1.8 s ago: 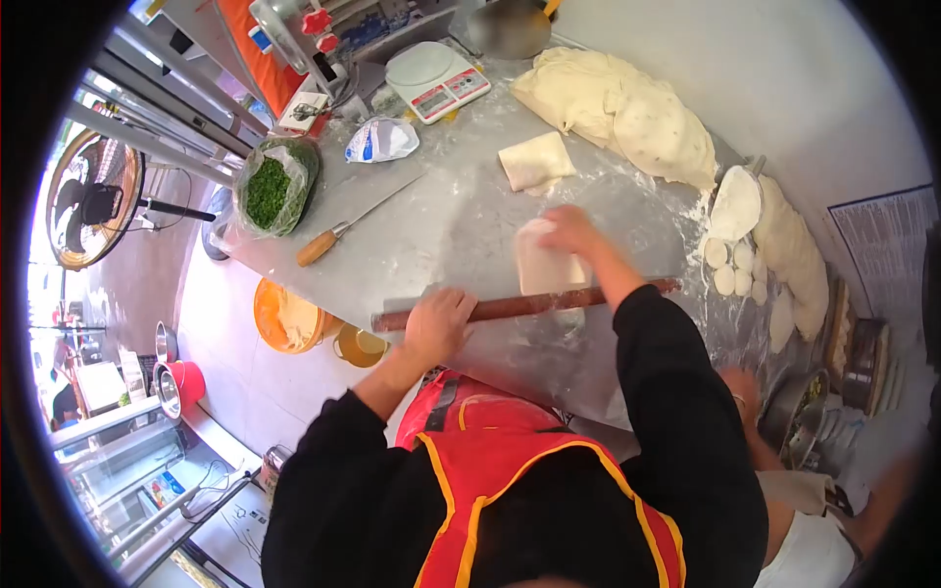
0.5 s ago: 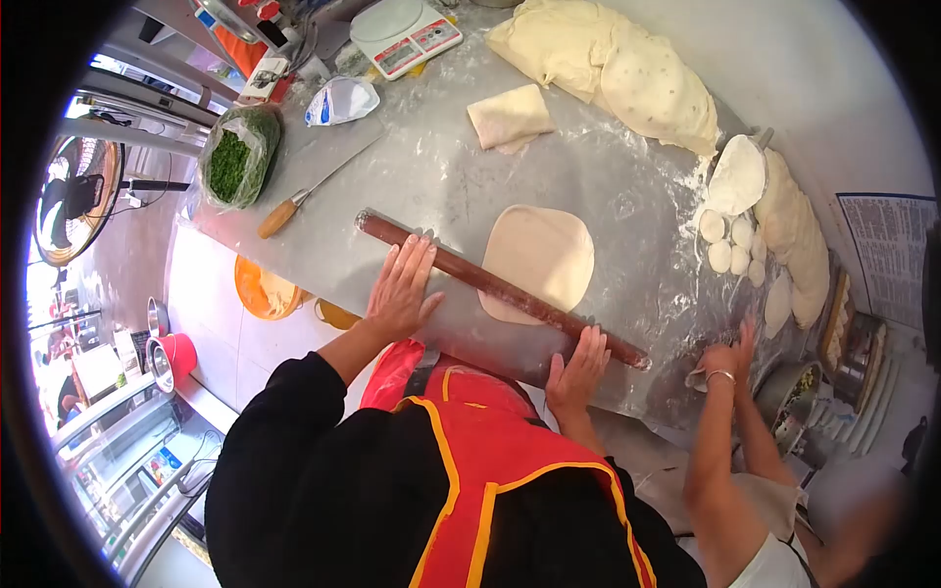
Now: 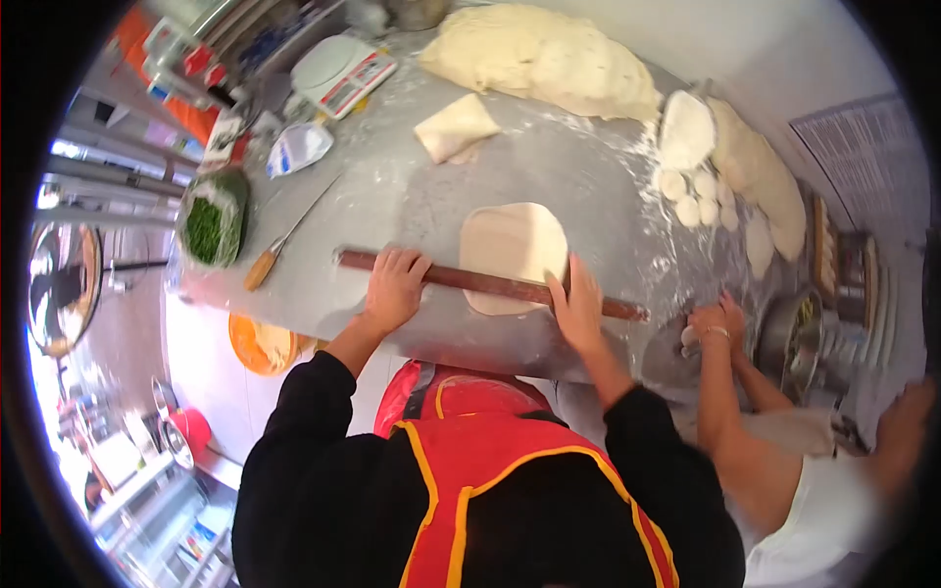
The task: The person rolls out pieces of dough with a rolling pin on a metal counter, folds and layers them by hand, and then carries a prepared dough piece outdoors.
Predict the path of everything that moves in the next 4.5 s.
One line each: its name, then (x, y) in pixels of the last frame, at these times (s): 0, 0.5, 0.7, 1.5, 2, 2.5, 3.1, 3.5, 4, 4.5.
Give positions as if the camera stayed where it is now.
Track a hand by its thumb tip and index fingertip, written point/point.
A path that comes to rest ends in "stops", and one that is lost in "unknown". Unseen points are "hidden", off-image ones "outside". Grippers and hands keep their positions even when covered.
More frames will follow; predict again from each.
long wooden rolling pin: (491, 285) (511, 333) (517, 335) (513, 341) (460, 306) (443, 217) (439, 219) (453, 259) (448, 326) (322, 217)
flat round dough sheet: (513, 259) (526, 262) (636, 246) (570, 251) (487, 236) stops
left hand: (425, 285)/(427, 260) (430, 347)/(437, 326) (434, 347)/(441, 327) (435, 353)/(440, 332) (396, 332)/(386, 302) (377, 205)/(353, 171) (385, 217)/(357, 182) (389, 256)/(366, 222) (387, 358)/(374, 344) (346, 284)/(314, 260)
right hand: (550, 279)/(572, 254) (562, 253)/(572, 241) (668, 251)/(681, 245) (524, 257)/(545, 225) (557, 300)/(568, 266) (525, 167)/(535, 132) (526, 179)/(536, 144) (536, 212)/(544, 180) (576, 280)/(589, 253) (502, 220)/(513, 205)

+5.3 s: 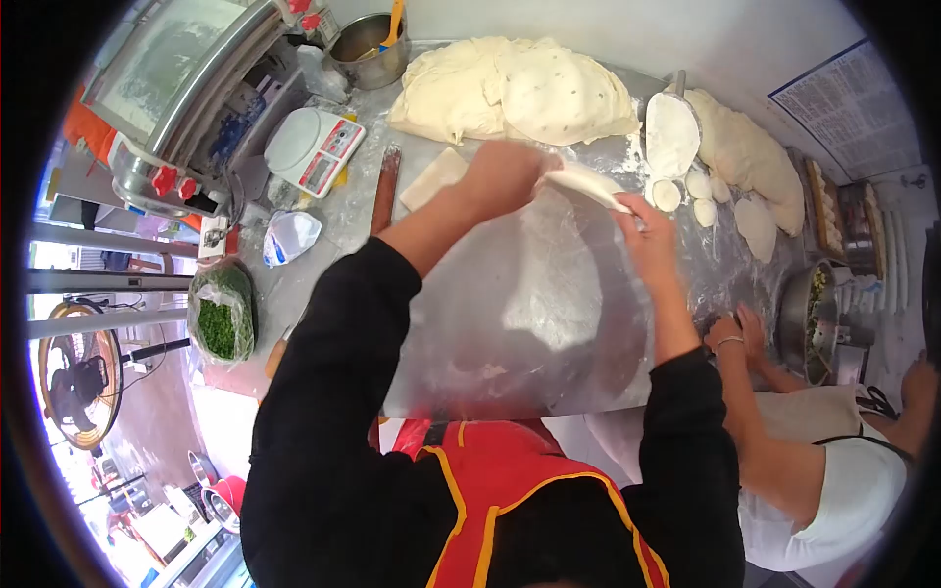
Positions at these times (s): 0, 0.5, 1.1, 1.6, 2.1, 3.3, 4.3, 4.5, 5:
long wooden rolling pin: (381, 213) (381, 213) (465, 359) (464, 303) (472, 333) (593, 298) (542, 330) (525, 334) (541, 339)
flat round dough sheet: (584, 182) (528, 297) (518, 282) stops
left hand: (539, 183)/(543, 174) (473, 364)/(469, 329) (432, 403)/(419, 382) (411, 309)/(377, 281) (424, 356)/(404, 328) (637, 261)/(632, 223) (580, 297)/(585, 261) (561, 314)/(567, 273) (572, 310)/(581, 268)
right hand: (615, 217)/(609, 204) (561, 345)/(556, 320) (556, 330)/(555, 297) (532, 237)/(532, 202) (555, 290)/(553, 258) (627, 418)/(639, 397) (553, 454)/(566, 450) (538, 456)/(550, 452) (547, 456)/(560, 446)

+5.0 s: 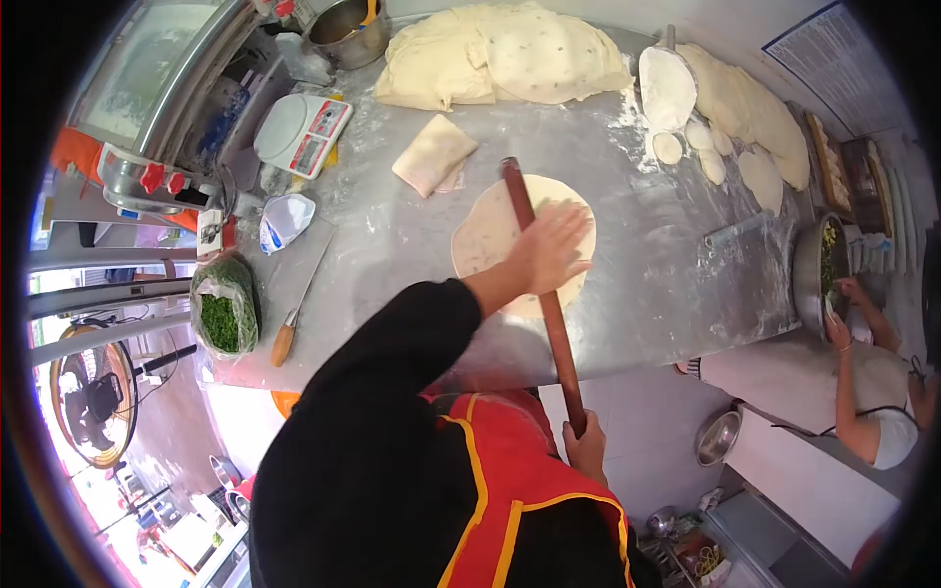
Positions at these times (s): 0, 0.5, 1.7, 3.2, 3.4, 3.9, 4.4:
long wooden rolling pin: (548, 298) (613, 279) (491, 286) (343, 256) stops
flat round dough sheet: (522, 245) (522, 245) (522, 245) (450, 305) (405, 292) (548, 52) (533, 53)
small round dough ball: (668, 148) (668, 148) (668, 148) (668, 148) (668, 148) (670, 145) (706, 176)
left hand: (579, 267)/(584, 222) (679, 267)/(685, 226) (434, 336)/(416, 302) (490, 301)/(485, 279) (459, 259)/(452, 242) (576, 58)/(551, 31) (431, 150)/(407, 136)
right hand: (564, 425)/(577, 413) (619, 394)/(630, 393) (565, 222)/(563, 189) (463, 358)/(454, 342) (563, 290)/(561, 270) (665, 162)/(672, 145) (648, 147)/(663, 135)

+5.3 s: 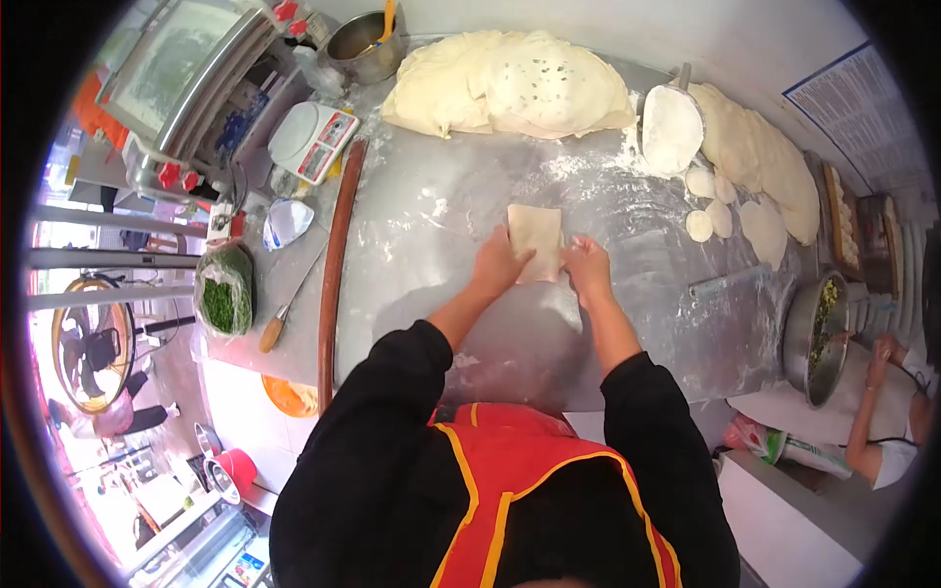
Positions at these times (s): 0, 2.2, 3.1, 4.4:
folded dough piece: (535, 243) (504, 291) (508, 284) (524, 259)
left hand: (531, 250)/(509, 232) (500, 320)/(495, 312) (497, 256)/(489, 250) (532, 264)/(524, 228)
right hand: (559, 247)/(567, 235) (502, 282)/(490, 266) (504, 253)/(502, 244) (588, 258)/(563, 262)

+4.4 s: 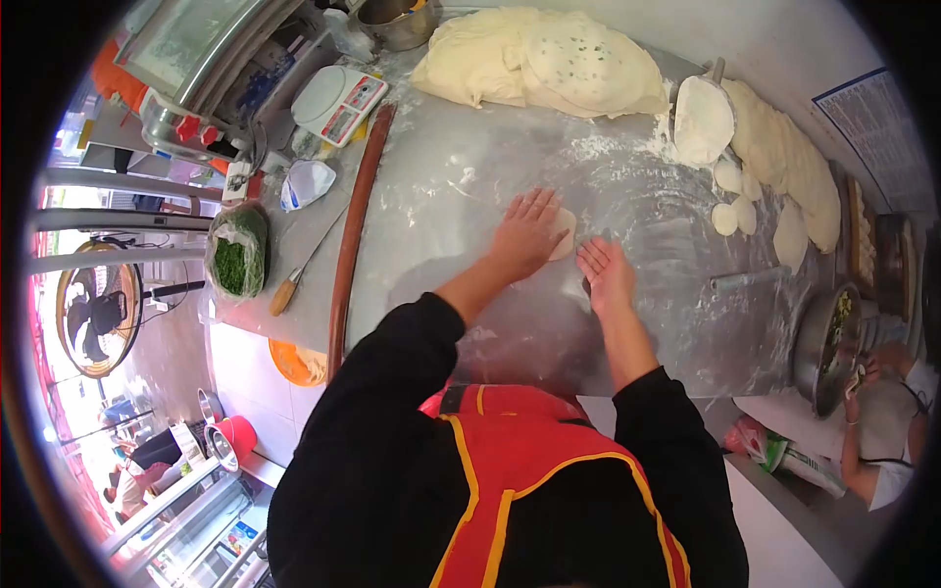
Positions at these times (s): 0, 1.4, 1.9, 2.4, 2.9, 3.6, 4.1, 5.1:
long wooden rolling pin: (353, 235) (353, 235) (353, 235) (353, 235) (355, 238) (470, 280) (504, 237) (507, 311)
folded dough piece: (551, 234) (547, 258) (551, 265) (547, 267) (575, 282) (531, 247) (531, 247) (483, 280)
left hand: (558, 239)/(553, 203) (540, 286)/(515, 238) (541, 273)/(523, 231) (531, 263)/(514, 225) (354, 298)/(329, 284) (408, 320)/(400, 296) (449, 216)/(422, 182) (450, 346)/(444, 326)
right hand: (615, 239)/(588, 242) (546, 256)/(559, 235) (554, 244)/(559, 223) (560, 250)/(572, 224) (550, 285)/(564, 249) (568, 270)/(568, 229) (606, 205)/(620, 176) (452, 277)/(445, 259)

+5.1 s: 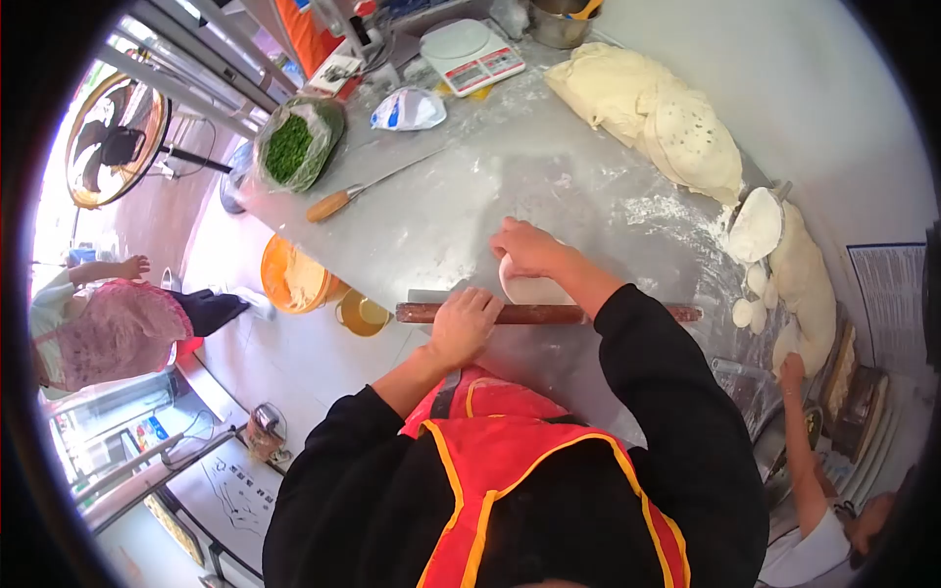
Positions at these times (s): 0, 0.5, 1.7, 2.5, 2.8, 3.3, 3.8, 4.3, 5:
long wooden rolling pin: (548, 315) (551, 296) (593, 219) (540, 311) (537, 295) (580, 213) (567, 260) (552, 297) (521, 302)
folded dough piece: (537, 278) (579, 283) (579, 283) (512, 250) (568, 259) stops
left hand: (491, 325)/(497, 303) (507, 288)/(505, 252) (578, 171)/(571, 131) (487, 314)/(494, 298) (482, 297)/(490, 273) (571, 156)/(565, 118) (519, 226)/(516, 191) (469, 283)/(476, 253) (422, 369)/(404, 358)
right hand: (512, 262)/(512, 244) (636, 326)/(651, 305) (671, 230)/(694, 213) (480, 239)/(487, 228) (596, 278)/(607, 264) (666, 213)/(687, 195) (640, 282)/(660, 263) (624, 337)/(636, 312) (565, 262)/(575, 226)

